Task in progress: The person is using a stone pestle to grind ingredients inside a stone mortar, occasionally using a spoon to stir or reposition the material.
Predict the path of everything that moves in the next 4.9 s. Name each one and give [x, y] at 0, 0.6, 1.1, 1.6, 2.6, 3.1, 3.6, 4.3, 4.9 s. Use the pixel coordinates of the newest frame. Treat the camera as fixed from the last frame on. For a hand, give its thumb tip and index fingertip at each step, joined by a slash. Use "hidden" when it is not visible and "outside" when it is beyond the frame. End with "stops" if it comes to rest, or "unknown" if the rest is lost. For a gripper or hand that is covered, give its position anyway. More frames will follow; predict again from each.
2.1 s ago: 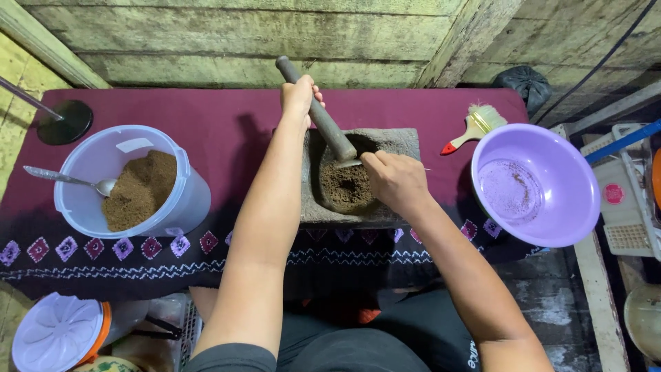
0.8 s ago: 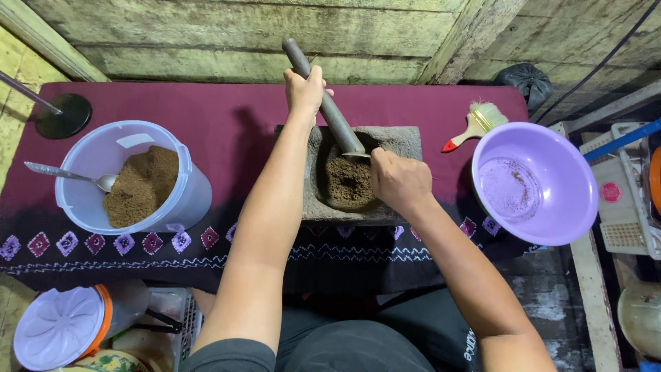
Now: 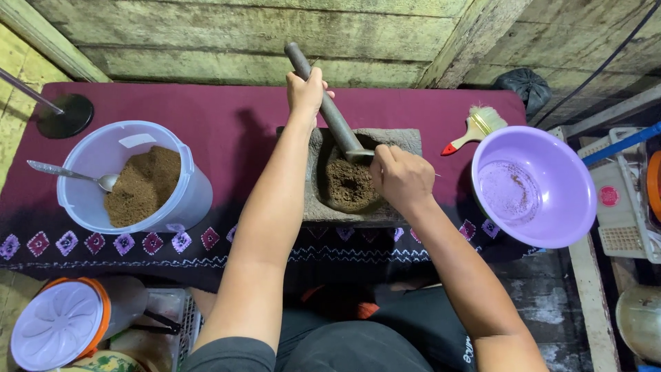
metal spoon: [377, 156] [378, 165] [378, 162] [377, 159] [377, 151] [371, 158] [393, 163] [385, 159] [388, 160]
left hand: [316, 72]/[309, 75] [316, 69]/[309, 74] [315, 71]/[308, 75] [315, 73]/[309, 78] [303, 57]/[311, 69] [301, 53]/[313, 55] [301, 54]/[304, 66] stops
right hand: [385, 154]/[385, 167] [383, 164]/[380, 169] [386, 160]/[383, 169] [382, 160]/[383, 167] [382, 154]/[378, 158] [374, 157]/[375, 169] [381, 162]/[378, 151] [374, 158]/[376, 160] [380, 162]/[380, 165]

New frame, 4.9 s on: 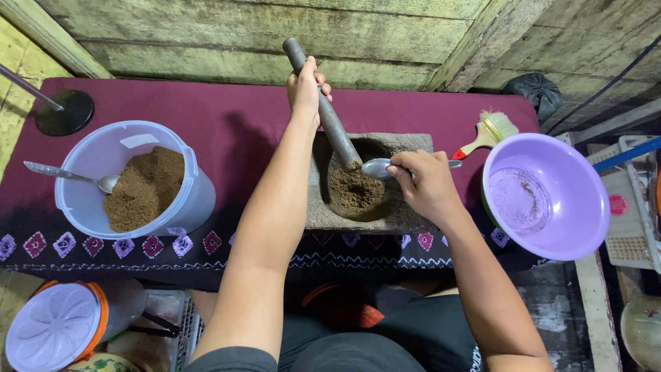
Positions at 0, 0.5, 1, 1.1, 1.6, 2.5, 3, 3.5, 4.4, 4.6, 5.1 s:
metal spoon: [400, 167] [395, 163] [384, 172] [390, 171] [398, 166] [405, 169] [388, 172] [395, 171] [395, 176] [396, 174] [395, 181]
left hand: [313, 58]/[316, 69] [312, 57]/[314, 68] [308, 57]/[313, 70] [310, 57]/[313, 70] [311, 56]/[313, 69] [310, 55]/[317, 64] [302, 56]/[315, 61] [301, 55]/[314, 62] stops
right hand: [392, 169]/[392, 172] [386, 161]/[384, 166] [368, 176]/[365, 179] [376, 176]/[377, 178] [385, 160]/[388, 165] [392, 164]/[395, 167] [381, 168]/[380, 171] [383, 167]/[393, 177] [381, 167]/[389, 179] [385, 165]/[393, 177] [380, 169]/[388, 182]

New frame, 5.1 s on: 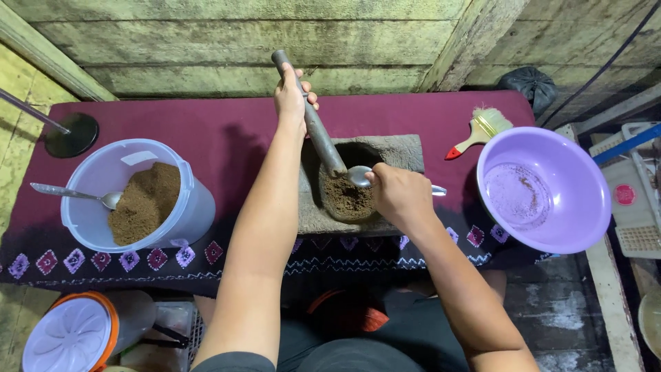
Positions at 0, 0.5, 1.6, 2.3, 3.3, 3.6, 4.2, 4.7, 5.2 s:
metal spoon: [386, 182] [390, 171] [401, 123] [371, 180] [367, 180] [377, 164] [370, 204] [369, 211] [372, 209]
right hand: [370, 171]/[380, 183] [393, 175]/[379, 157] [405, 126]/[397, 103] [378, 174]/[384, 191] [374, 179]/[360, 186] [383, 169]/[377, 168] [379, 195]/[386, 215] [385, 207]/[387, 219] [393, 202]/[380, 217]

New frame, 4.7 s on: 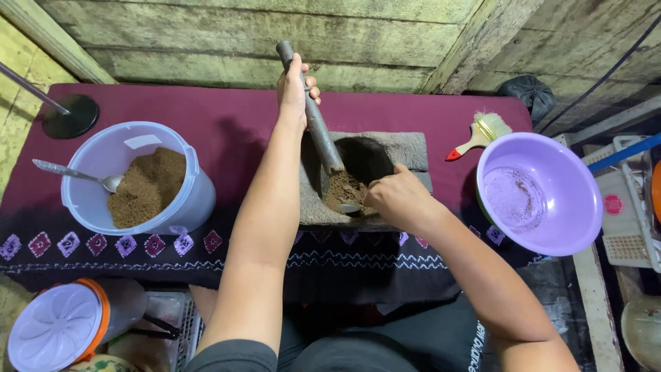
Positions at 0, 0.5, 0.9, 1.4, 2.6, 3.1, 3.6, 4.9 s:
metal spoon: [372, 205] [374, 203] [373, 176] [378, 196] [366, 196] [369, 163] [370, 161] [377, 167]
right hand: [387, 202]/[389, 213] [395, 197]/[382, 212] [400, 168]/[384, 182] [399, 186]/[373, 199] [369, 189]/[361, 200] [380, 164]/[366, 155] [394, 171]/[375, 159] [381, 167]/[375, 163]

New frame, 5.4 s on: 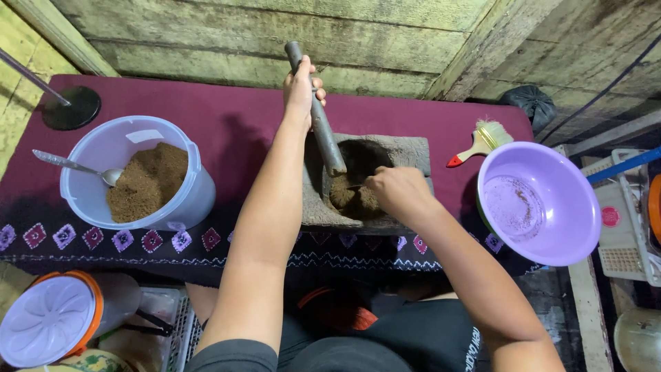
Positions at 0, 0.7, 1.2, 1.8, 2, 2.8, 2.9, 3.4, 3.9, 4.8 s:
long gray pestle: [316, 109] [315, 110] [312, 105] [309, 106] [308, 106] [361, 148] [365, 164] [363, 170] [354, 184] [344, 194]
metal spoon: [370, 184] [389, 174] [387, 173] [381, 189] [384, 188] [395, 134] stops
left hand: [307, 55]/[313, 70] [306, 60]/[311, 74] [306, 49]/[312, 66] [296, 48]/[306, 64] [292, 49]/[304, 65] [388, 91]/[382, 92] [391, 127]/[384, 137] [385, 128]/[375, 153] [375, 152]/[366, 181] [351, 166]/[354, 184]
right hand: [386, 182]/[375, 189] [416, 177]/[391, 171] [401, 175]/[397, 185] [395, 183]/[392, 195] [396, 178]/[399, 195] [404, 142]/[402, 140] [403, 142]/[401, 139] stops

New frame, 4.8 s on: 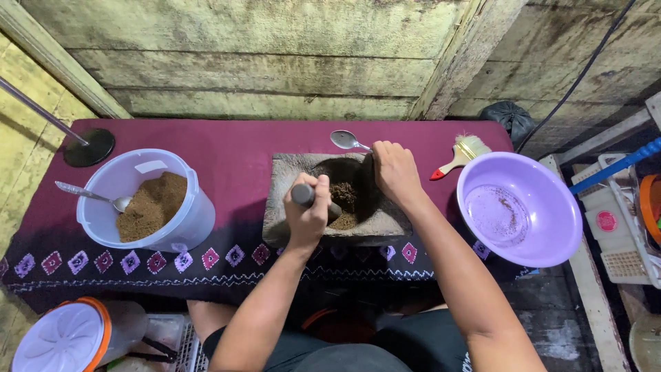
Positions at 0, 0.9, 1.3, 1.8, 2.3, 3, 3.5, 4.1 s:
long gray pestle: [318, 204] [309, 206] [313, 203] [322, 206] [312, 206] [318, 167] stops
left hand: [323, 178]/[327, 194] [320, 181]/[313, 204] [314, 169]/[315, 188] [325, 183]/[326, 195] [322, 170]/[318, 183] [320, 114]/[317, 127] [324, 121]/[323, 131] [323, 120]/[317, 121]

